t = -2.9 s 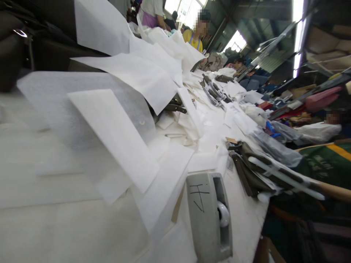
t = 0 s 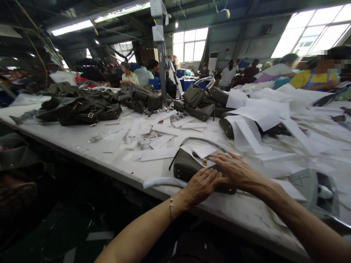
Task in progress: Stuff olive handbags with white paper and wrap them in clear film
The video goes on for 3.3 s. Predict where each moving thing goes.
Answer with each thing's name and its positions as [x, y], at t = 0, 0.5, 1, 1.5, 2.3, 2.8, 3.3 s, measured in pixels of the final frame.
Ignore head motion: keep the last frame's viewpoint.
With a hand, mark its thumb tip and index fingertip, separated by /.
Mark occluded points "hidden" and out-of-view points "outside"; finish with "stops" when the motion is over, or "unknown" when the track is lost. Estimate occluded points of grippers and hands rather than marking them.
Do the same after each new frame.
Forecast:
olive handbag with tissue under its flap: [202, 169] [211, 173] [208, 169] [205, 167] [205, 170] [208, 169] [208, 170]
white foam tube sleeve: [166, 182] [166, 182] [166, 182] [166, 182] [166, 182] [178, 184] [189, 166]
left hand: [216, 183]/[221, 176] [197, 175]/[204, 154] [196, 169]/[195, 162] [199, 172]/[200, 169] [189, 173]/[191, 157] [172, 185]/[175, 180] [173, 163]/[176, 159]
right hand: [217, 177]/[210, 161] [217, 183]/[215, 168] [218, 177]/[209, 160] [216, 181]/[206, 165] [201, 179]/[198, 164] stops

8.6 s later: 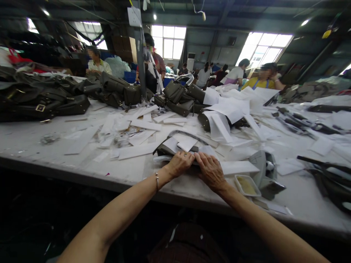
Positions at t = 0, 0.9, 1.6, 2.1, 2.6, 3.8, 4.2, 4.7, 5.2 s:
olive handbag with tissue under its flap: [184, 153] [186, 153] [187, 155] [185, 153] [186, 155] [195, 159] stops
folded white foam pad: [187, 143] [187, 143] [187, 143] [191, 149] [212, 122] [193, 154] [193, 155] [197, 156] [196, 158]
left hand: [191, 160]/[194, 156] [194, 164]/[196, 160] [193, 163]/[196, 160] [194, 163]/[196, 160] [194, 163]/[196, 160] [204, 173]/[207, 170] [204, 172]/[207, 168] [201, 174]/[205, 169] [188, 159]/[190, 156]
right hand: [200, 168]/[196, 154] [204, 168]/[200, 160] [246, 186]/[243, 188] [196, 150]/[190, 147] [212, 123]/[213, 122] [190, 156]/[185, 151] [195, 154]/[190, 148] [193, 160]/[190, 156] [192, 168]/[190, 157]

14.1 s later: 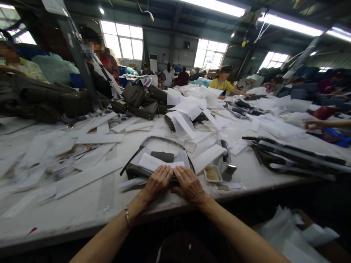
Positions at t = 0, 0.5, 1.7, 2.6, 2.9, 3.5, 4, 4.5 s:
long white foam strip: [208, 157] [208, 157] [208, 157] [214, 136] [203, 134] [197, 140] [194, 131] [171, 133]
thin white tissue sheet: hidden hidden hidden [203, 153] [205, 147] [208, 146] [193, 142] [191, 114]
right hand: [174, 182]/[173, 170] [180, 179]/[174, 171] [213, 181]/[211, 177] [216, 141]/[217, 135] [215, 129]/[222, 121] [210, 149]/[214, 151] [192, 141]/[200, 138] [194, 119]/[195, 119]

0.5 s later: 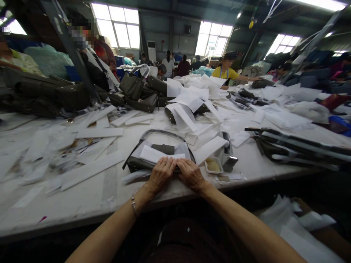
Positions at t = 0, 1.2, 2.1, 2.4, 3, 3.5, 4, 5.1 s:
long white foam strip: [210, 150] [210, 150] [215, 128] [204, 125] [197, 132] [194, 123] [171, 125] [171, 125]
thin white tissue sheet: hidden hidden [204, 145] [206, 138] [208, 137] [194, 134] [192, 105] [186, 101]
right hand: [181, 170]/[174, 163] [213, 172]/[211, 168] [217, 133]/[219, 126] [217, 120]/[224, 112] [211, 141]/[215, 143] [193, 133]/[201, 130] [194, 110]/[195, 110] [192, 142]/[194, 140]

